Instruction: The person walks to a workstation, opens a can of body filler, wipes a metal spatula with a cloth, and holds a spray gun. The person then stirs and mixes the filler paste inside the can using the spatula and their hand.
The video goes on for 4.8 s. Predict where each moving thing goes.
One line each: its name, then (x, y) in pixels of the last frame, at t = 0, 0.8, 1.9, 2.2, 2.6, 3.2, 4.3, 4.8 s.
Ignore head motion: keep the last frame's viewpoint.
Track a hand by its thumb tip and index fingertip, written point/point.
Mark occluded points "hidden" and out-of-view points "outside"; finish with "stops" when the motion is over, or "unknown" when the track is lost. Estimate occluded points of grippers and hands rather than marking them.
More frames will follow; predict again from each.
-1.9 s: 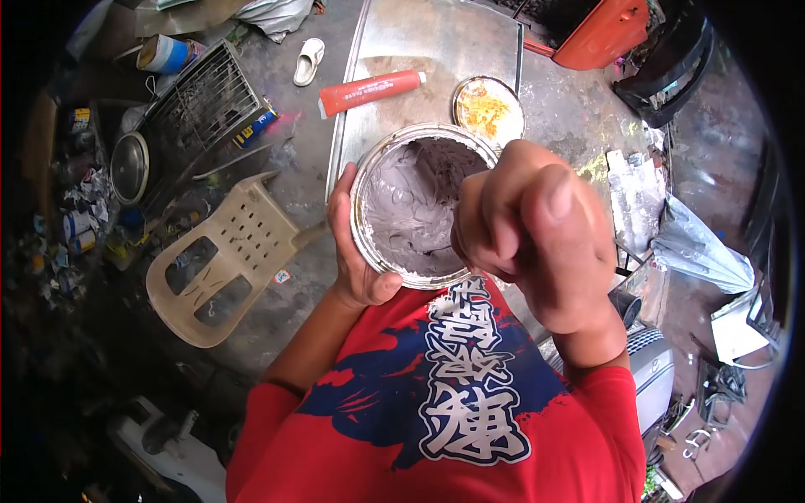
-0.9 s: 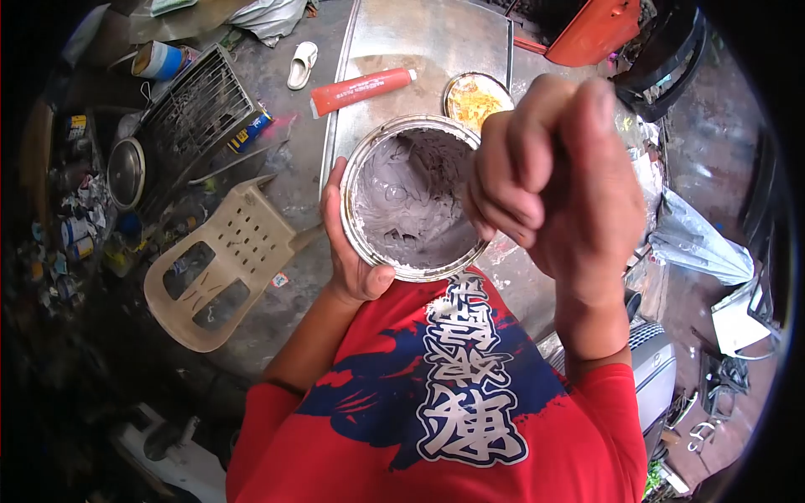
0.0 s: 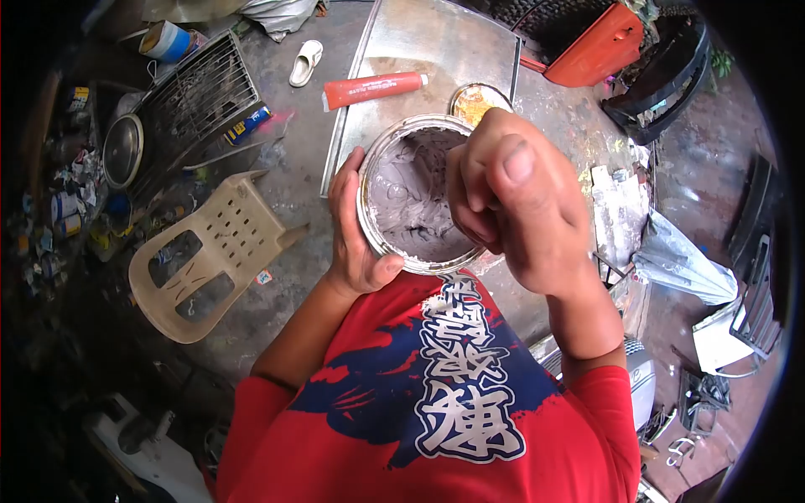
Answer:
open can of grey body filler: (428, 195) (429, 196) (412, 202) (405, 205) (409, 205) (406, 208) (402, 205) (414, 203)
metal spatula: hidden (433, 225) hidden hidden (382, 227) (442, 231) (425, 222) (441, 232)
right hand: (504, 131)/(474, 196) (438, 127)/(415, 173) (420, 131)/(431, 180) (407, 161)/(427, 188) (398, 225)/(431, 212) (487, 209)/(470, 173) (445, 277)/(446, 268) (449, 279)/(449, 263)

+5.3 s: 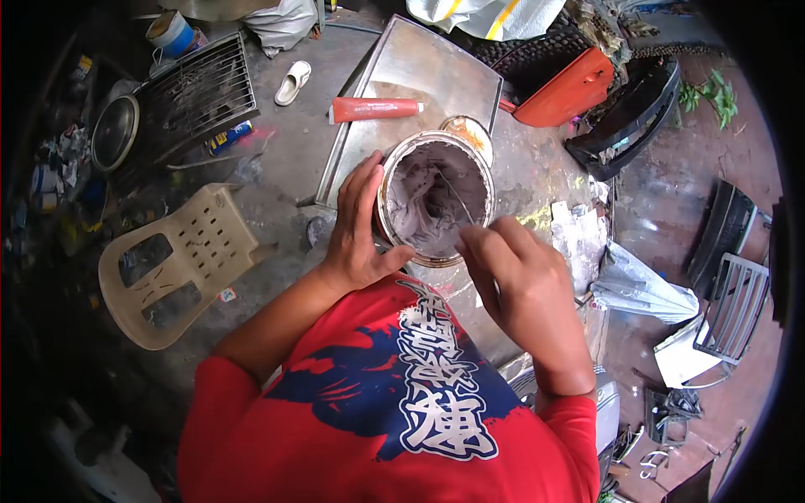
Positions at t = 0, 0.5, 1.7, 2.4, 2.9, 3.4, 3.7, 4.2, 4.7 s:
metal spatula: (460, 204) (457, 199) (434, 194) (457, 227) (448, 198) (452, 195) (463, 199) (459, 198) (470, 162)
right hand: (469, 255)/(468, 238) (466, 244)/(467, 228) (459, 246)/(455, 231) (475, 255)/(484, 251) (451, 193)/(467, 196) (461, 179)/(473, 180) (477, 184)/(490, 188) (443, 205)/(458, 190) (437, 171)/(458, 169)

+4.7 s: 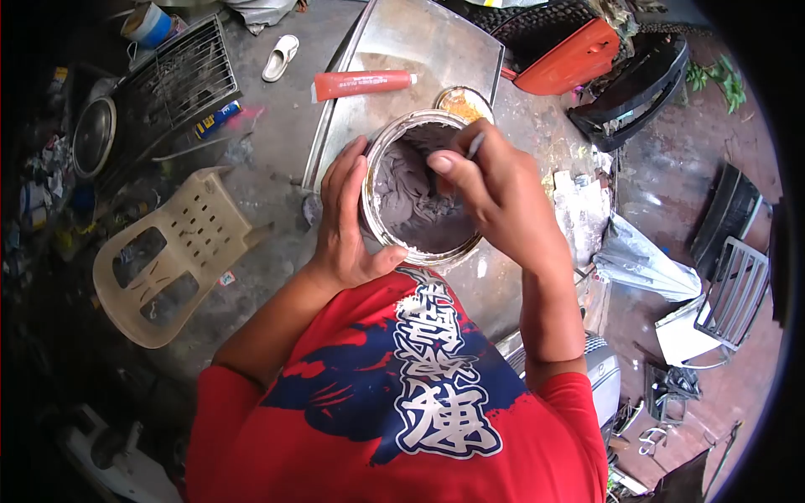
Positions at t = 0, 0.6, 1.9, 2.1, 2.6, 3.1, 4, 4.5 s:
open can of grey body filler: (423, 189) (421, 186) (411, 184) (408, 173) stops
metal spatula: (470, 151) (448, 165) (534, 206) (460, 210) (512, 243) (485, 366) hidden hidden
left hand: (404, 252)/(360, 155) (400, 254)/(359, 155) (395, 267)/(345, 163) (388, 260)/(341, 177) (342, 290)/(321, 260) (313, 347)/(292, 334) (218, 426)/(218, 426) (168, 407)/(171, 403)
right hand: (430, 163)/(457, 157) (423, 180)/(451, 174) (546, 214)/(544, 202) (483, 216)/(486, 202) (508, 243)/(508, 223) (571, 401)/(605, 378) (165, 427)/(159, 416) (107, 350)/(109, 335)

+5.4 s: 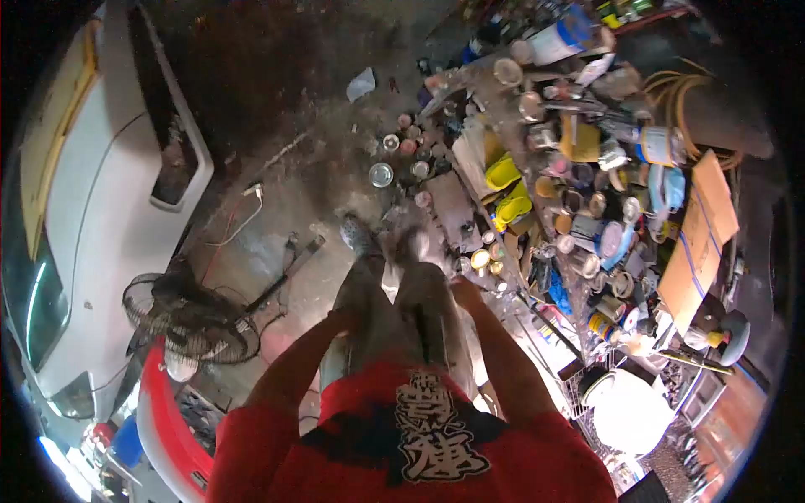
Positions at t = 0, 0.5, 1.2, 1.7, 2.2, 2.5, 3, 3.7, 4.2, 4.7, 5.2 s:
spray gun with paint cup: hidden hidden (433, 230) (455, 332) (476, 414) (454, 453) (449, 500) outside outside outside outside
round spray gun cup lid: hidden hidden (459, 240) (470, 340) (503, 413) (474, 454) outside outside outside outside outside
left hand: (367, 323)/(359, 311) (369, 264)/(364, 250) (398, 279)/(394, 251) (443, 323)/(457, 298) (477, 418)/(463, 409) (457, 459)/(451, 445) outside/(446, 494) outside (483, 502)/outside outside outside
right hand: (448, 286)/(450, 284) (395, 214)/(400, 216) (420, 235)/(424, 238) (445, 348)/(437, 335) (383, 426)/(377, 422) (347, 437)/(341, 432) (360, 456)/(356, 450) outside outside outside outside

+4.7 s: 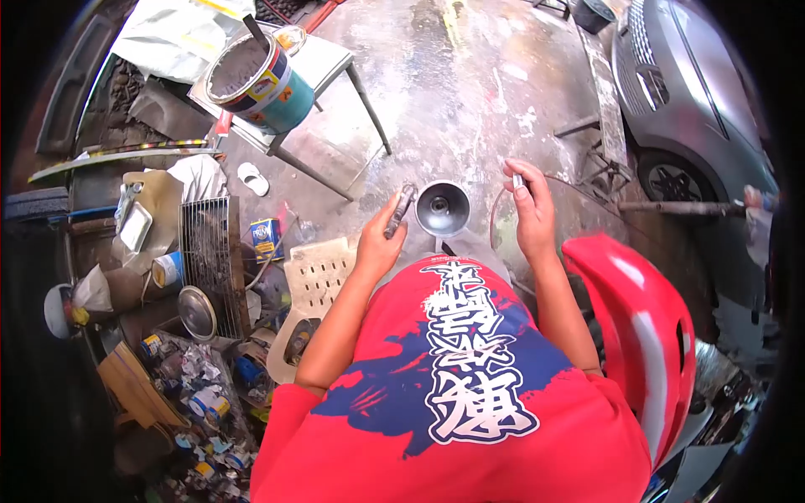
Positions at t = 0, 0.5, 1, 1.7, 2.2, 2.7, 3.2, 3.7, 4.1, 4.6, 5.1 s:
open can of grey body filler: (259, 84) (259, 84) (259, 84) (259, 84) (259, 84) (259, 84) (259, 84) (257, 75) (269, 58) (278, 60) (285, 67)
spray gun with paint cup: (421, 210) (449, 136) (425, 85) outside outside outside outside outside outside outside outside
round spray gun cup lid: (517, 184) (493, 97) (445, 66) outside hidden (161, 3) (165, 0) outside outside (182, 4) (148, 26)
left hand: (401, 227)/(395, 195) (437, 154)/(424, 123) (422, 105)/(395, 84) (423, 25)/(396, 2) (337, 143)/(334, 146) (406, 223)/(408, 223) (283, 103)/(235, 137) (269, 62)/(212, 106) (291, 49)/(213, 79) (301, 49)/(220, 71) (301, 58)/(231, 71)
right hand: (516, 187)/(512, 166) (489, 119)/(482, 88) (446, 57)/(443, 20) (441, 7)/(430, 4) outside outside outside outside outside outside outside

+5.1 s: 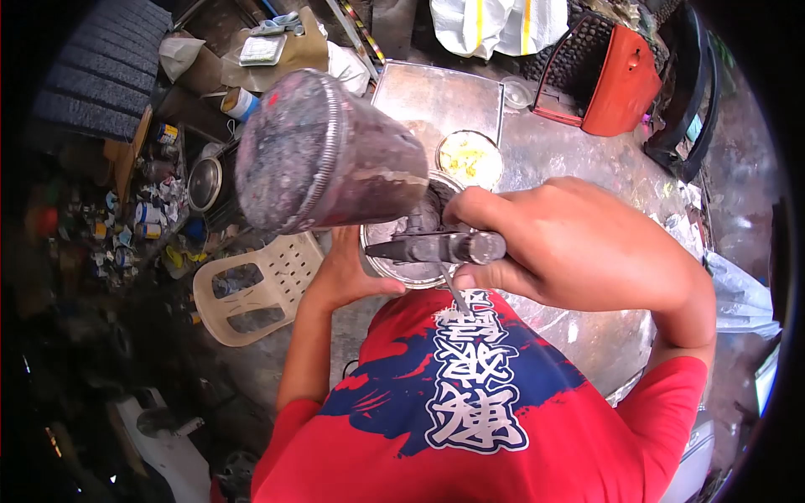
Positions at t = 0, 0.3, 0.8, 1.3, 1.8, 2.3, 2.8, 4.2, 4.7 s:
open can of grey body filler: (409, 245) (401, 241) (385, 226) (396, 209) (412, 211) (425, 226) (429, 240) (389, 202) (389, 202)
spray gun with paint cup: (400, 214) (372, 205) (343, 182) (370, 155) (446, 165) (463, 190) (444, 233) (386, 154) (398, 149)
round spray gun cup lid: (287, 151) (260, 144) (263, 120) (309, 86) (392, 86) (404, 106) (351, 168) (310, 73) (342, 65)
left hand: (403, 293)/(372, 199) (385, 288)/(358, 198) (366, 282)/(344, 191) (378, 268)/(342, 180) (391, 270)/(354, 179) (405, 285)/(374, 183) (416, 293)/(385, 199) (359, 349)/(350, 338) (335, 399)/(336, 397)
right hand: (474, 285)/(474, 222) (446, 269)/(449, 218) (409, 238)/(420, 191) (424, 219)/(424, 163) (496, 238)/(501, 181) (516, 264)/(519, 203) (510, 298)/(526, 249) (404, 194)/(464, 198) (411, 202)/(454, 210)

